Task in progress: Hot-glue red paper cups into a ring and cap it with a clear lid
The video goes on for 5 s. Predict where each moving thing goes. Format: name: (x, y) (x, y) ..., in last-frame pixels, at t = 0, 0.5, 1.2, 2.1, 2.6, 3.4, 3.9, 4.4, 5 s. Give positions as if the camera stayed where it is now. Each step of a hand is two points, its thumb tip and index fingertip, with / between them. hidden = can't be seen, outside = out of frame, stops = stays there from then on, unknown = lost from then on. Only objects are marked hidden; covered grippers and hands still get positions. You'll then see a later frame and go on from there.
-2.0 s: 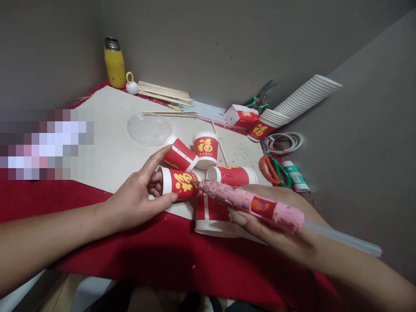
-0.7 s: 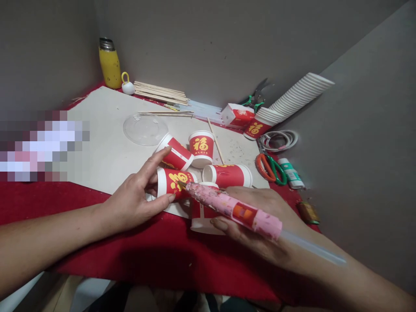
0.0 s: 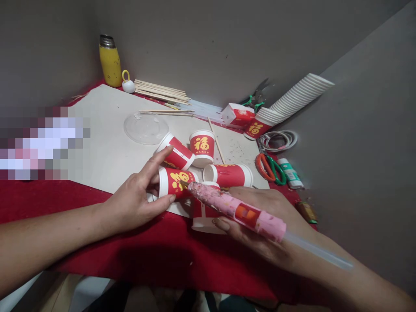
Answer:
pink hot glue gun: (237, 211) (247, 206) (242, 204) (253, 205) (253, 177) (221, 152) (219, 153) (227, 159) (228, 160)
left hand: (175, 197)/(170, 148) (174, 197)/(170, 146) (174, 198)/(169, 148) (173, 198)/(170, 150) (176, 201)/(170, 150) (160, 148)/(156, 132) (167, 148)/(169, 156) (169, 149)/(168, 159) (169, 151)/(168, 161)
right hand: (217, 217)/(208, 213) (228, 213)/(222, 208) (222, 211)/(213, 198) (228, 216)/(214, 208) (226, 186)/(206, 170) (201, 162)/(188, 159) (200, 162)/(189, 157) (209, 167)/(200, 169) (211, 167)/(199, 164)

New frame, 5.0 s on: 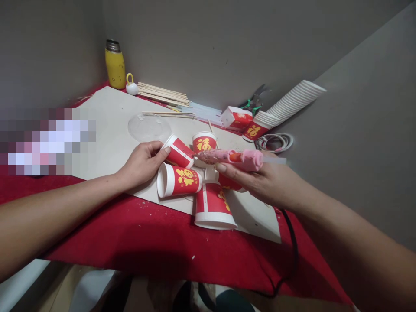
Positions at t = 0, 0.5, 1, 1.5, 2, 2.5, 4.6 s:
pink hot glue gun: (231, 158) (216, 149) (219, 153) (214, 151) (219, 156) (256, 157) (244, 158)
right hand: (215, 165)/(203, 162) (201, 156)/(190, 158) (205, 160)/(191, 158) (200, 159)/(190, 158) (206, 162)/(193, 160) (235, 163)/(215, 156) (224, 167)/(226, 166)

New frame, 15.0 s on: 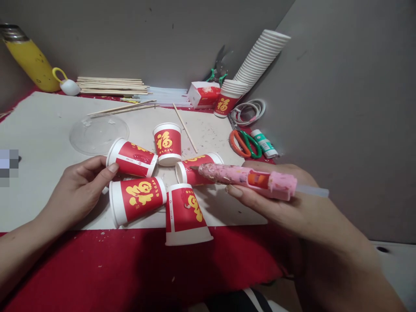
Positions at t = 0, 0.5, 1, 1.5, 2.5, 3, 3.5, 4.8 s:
pink hot glue gun: (248, 178) (267, 165) (310, 159) (288, 154) (254, 142) (246, 144) (249, 138) (223, 160)
ring of red paper cups: (168, 176) (168, 176) (168, 176) (168, 176) (167, 177) (169, 178) (163, 175) (157, 174)
left hand: (123, 166)/(124, 167) (122, 166)/(121, 167) (121, 174)/(118, 160) (84, 175)/(80, 173) (127, 229)/(129, 217) (119, 221)/(119, 227) (106, 203)/(103, 205) (61, 158)/(84, 167)
right hand: (224, 188)/(223, 194) (234, 180)/(217, 157) (271, 170)/(241, 142) (261, 165)/(233, 140) (232, 149)/(224, 138) (225, 152)/(218, 146) (230, 150)/(238, 147) (231, 180)/(222, 173)

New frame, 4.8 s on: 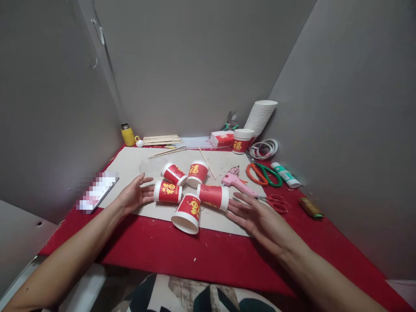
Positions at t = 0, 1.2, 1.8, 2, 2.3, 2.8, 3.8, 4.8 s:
left hand: (146, 174)/(152, 180) (147, 165)/(149, 173) (176, 157)/(176, 160) (182, 160)/(181, 163) (183, 156)/(183, 163) (181, 154)/(183, 163) (181, 155)/(183, 166) (177, 152)/(185, 165)
right hand: (238, 194)/(234, 191) (231, 170)/(228, 168) (194, 158)/(191, 157) (194, 162)/(191, 162) (193, 163)/(191, 165) (190, 161)/(189, 165) (179, 188)/(165, 169) (179, 184)/(160, 167)

